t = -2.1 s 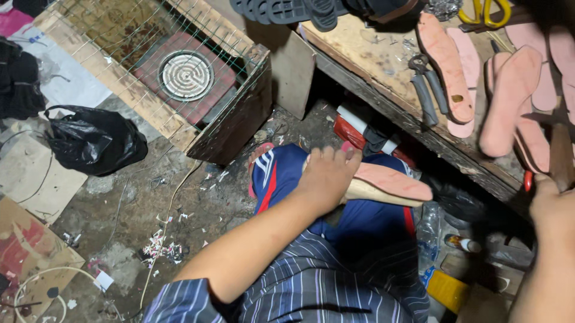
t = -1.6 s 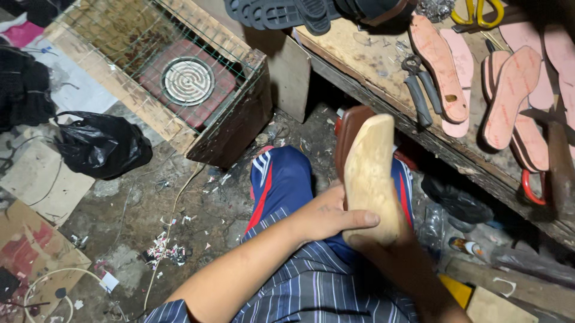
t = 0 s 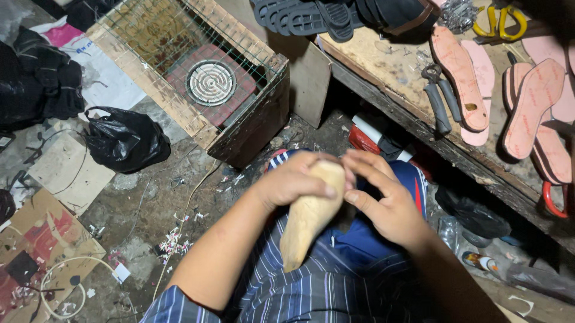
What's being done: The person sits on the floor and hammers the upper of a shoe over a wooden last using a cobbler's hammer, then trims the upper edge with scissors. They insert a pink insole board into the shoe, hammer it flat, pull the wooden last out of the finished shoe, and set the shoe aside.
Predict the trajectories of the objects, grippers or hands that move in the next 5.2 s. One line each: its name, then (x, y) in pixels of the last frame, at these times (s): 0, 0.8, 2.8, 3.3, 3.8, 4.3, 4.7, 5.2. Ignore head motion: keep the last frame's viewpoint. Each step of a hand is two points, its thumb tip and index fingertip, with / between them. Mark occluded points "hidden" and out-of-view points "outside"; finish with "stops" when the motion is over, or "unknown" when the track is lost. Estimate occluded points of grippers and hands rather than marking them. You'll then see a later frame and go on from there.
wooden shoe last with pink insole: (312, 212) (287, 168) (258, 160) (259, 160) (260, 161) (262, 163) (283, 173) (360, 199)
cobbler's hammer with wooden handle: hidden hidden (534, 198) (345, 196) (351, 195) (376, 190) (440, 270) hidden
left hand: (324, 189)/(343, 175) (235, 132)/(248, 121) (231, 142)/(229, 124) (224, 138)/(226, 121) (227, 143)/(228, 124) (229, 143)/(231, 124) (287, 171)/(291, 142) (370, 210)/(371, 161)
right hand: (352, 198)/(350, 164) (355, 203)/(329, 190) (528, 195)/(543, 187) (350, 219)/(350, 196) (359, 222)/(360, 198) (388, 225)/(393, 193) (429, 256)/(430, 238) (378, 218)/(381, 180)

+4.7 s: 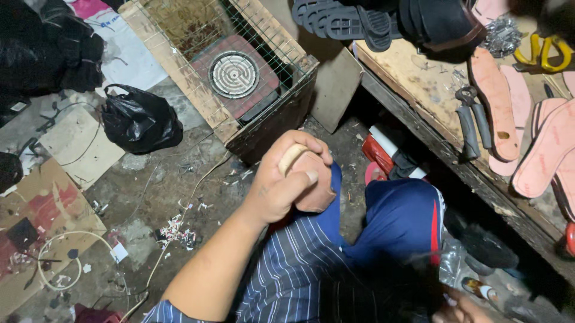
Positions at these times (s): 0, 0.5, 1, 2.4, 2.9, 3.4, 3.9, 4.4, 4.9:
wooden shoe last with pink insole: (307, 178) (382, 213) (367, 215) (360, 196) (367, 200) stops
cobbler's hammer with wooden handle: (442, 292) hidden hidden (416, 306) stops
left hand: (312, 176)/(319, 147) (391, 227)/(397, 177) (395, 238)/(388, 193) (391, 230)/(403, 205) (395, 232)/(405, 210) (395, 235)/(402, 212) (403, 224)/(403, 207) (400, 218)/(401, 205) (400, 215)/(403, 204)
right hand: (432, 275)/(434, 257) (397, 236)/(405, 197) (392, 220)/(410, 205) (412, 208)/(415, 207) (447, 125)/(453, 122) (437, 86)/(443, 86) (429, 212)/(424, 208) (410, 210)/(411, 206) (405, 215)/(406, 208)

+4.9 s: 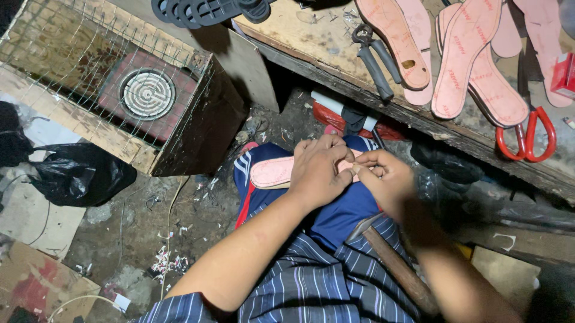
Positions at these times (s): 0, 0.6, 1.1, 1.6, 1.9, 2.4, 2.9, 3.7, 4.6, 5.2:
wooden shoe last with pink insole: (310, 170) (312, 170) (312, 169) (311, 169) (312, 168) (312, 167) (312, 168) (305, 163) (286, 156) (315, 170)
cobbler's hammer with wooden handle: (389, 255) (389, 255) (412, 200) (393, 190) (395, 189) (421, 196) (386, 187) (535, 104) stops
left hand: (348, 174)/(347, 161) (349, 168)/(349, 167) (349, 168)/(348, 167) (352, 168)/(349, 166) (356, 188)/(348, 165) (354, 185)/(348, 154) (354, 184)/(350, 148) (315, 161)/(313, 132) (244, 127)/(270, 121) (293, 165)/(279, 132)
right hand: (358, 170)/(357, 162) (377, 214)/(395, 204) (399, 235)/(408, 221) (386, 215)/(403, 199) (387, 217)/(400, 211) (394, 214)/(399, 206) (377, 214)/(382, 223) (518, 149)/(543, 136) (336, 215)/(338, 170) (346, 218)/(354, 164)

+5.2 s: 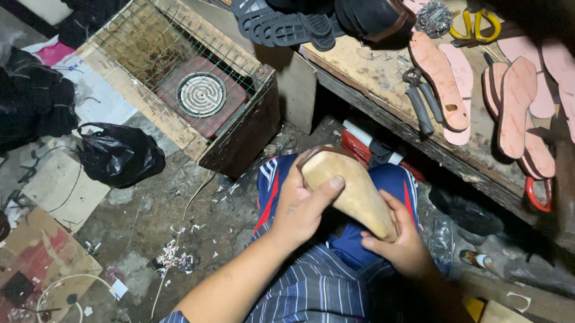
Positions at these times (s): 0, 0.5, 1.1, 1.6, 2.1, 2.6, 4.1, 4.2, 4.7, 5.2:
wooden shoe last with pink insole: (349, 191) (344, 200) (346, 178) (285, 167) (283, 170) (284, 168) (287, 173) (287, 175) (256, 165) (261, 154)
cobbler's hammer with wooden handle: (564, 166) (564, 166) (564, 166) (456, 178) (356, 189) (336, 183) (328, 189) (356, 198) (340, 192) (325, 200)
left hand: (338, 180)/(328, 150) (336, 169)/(332, 142) (318, 160)/(311, 130) (268, 131)/(284, 126) (291, 171)/(276, 137) (296, 177)/(279, 139) (300, 191)/(280, 149) (301, 191)/(280, 151) (272, 168)/(248, 143) (272, 167)/(250, 156)
right hand: (367, 244)/(381, 195) (369, 274)/(368, 223) (496, 205)/(527, 192) (503, 201)/(506, 184) (374, 227)/(376, 189) (357, 225)/(357, 189) (360, 236)/(360, 197) (364, 233)/(369, 195) (360, 233)/(367, 191) (349, 231)/(350, 194)

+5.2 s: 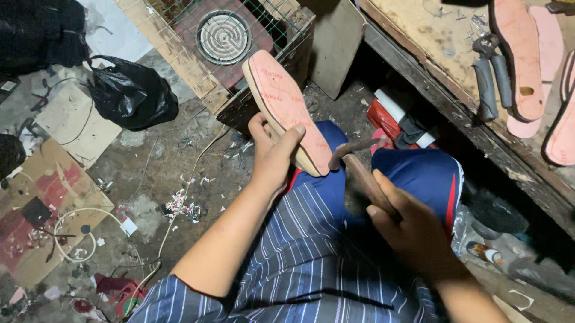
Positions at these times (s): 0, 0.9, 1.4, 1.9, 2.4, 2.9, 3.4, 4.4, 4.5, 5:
wooden shoe last with pink insole: (287, 112) (284, 125) (277, 106) (269, 113) (270, 114) (273, 114) (281, 116) (278, 106) (278, 107) (283, 108)
cobbler's hammer with wooden handle: (362, 177) (346, 189) (375, 168) (373, 176) (357, 178) (413, 183) (426, 219) (371, 182) (397, 187) (362, 187)
left hand: (298, 128)/(274, 113) (307, 155)/(275, 119) (308, 132)/(274, 106) (298, 135)/(265, 112) (299, 135)/(269, 112) (302, 139)/(271, 113) (299, 128)/(303, 114) (303, 131)/(274, 109) (304, 131)/(273, 106) (306, 130)/(278, 104)
right hand: (373, 210)/(380, 170) (352, 214)/(358, 179) (374, 202)/(388, 166) (367, 199)/(377, 165) (368, 211)/(374, 175) (378, 206)/(392, 170) (440, 258)/(438, 234) (378, 206)/(379, 189) (375, 206)/(376, 186) (370, 210)/(378, 202)

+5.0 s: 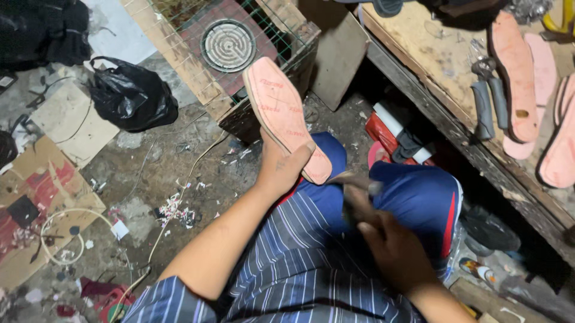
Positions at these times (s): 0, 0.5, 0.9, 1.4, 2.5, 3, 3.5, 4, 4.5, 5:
wooden shoe last with pink insole: (285, 119) (305, 138) (361, 165) (345, 151) (353, 190) (362, 212) (368, 222) (383, 183) (127, 100) (211, 81)
cobbler's hammer with wooden handle: (359, 200) (417, 281) hidden hidden hidden hidden hidden hidden hidden hidden
left hand: (307, 142)/(281, 115) (305, 137)/(324, 129) (351, 173)/(385, 152) (330, 118)/(366, 130) (364, 183)/(372, 149) (381, 218)/(396, 182) (393, 223)/(393, 183) (333, 195)/(348, 179) (138, 104)/(137, 99) (207, 101)/(209, 88)
right hand: (367, 223)/(375, 215) (420, 299)/(428, 292) (432, 215)/(371, 213) (377, 228)/(377, 184) (340, 261)/(348, 204) (410, 203)/(407, 179) (407, 216)/(403, 192) (466, 191)/(443, 170) (401, 209)/(409, 198) (403, 212)/(408, 201)

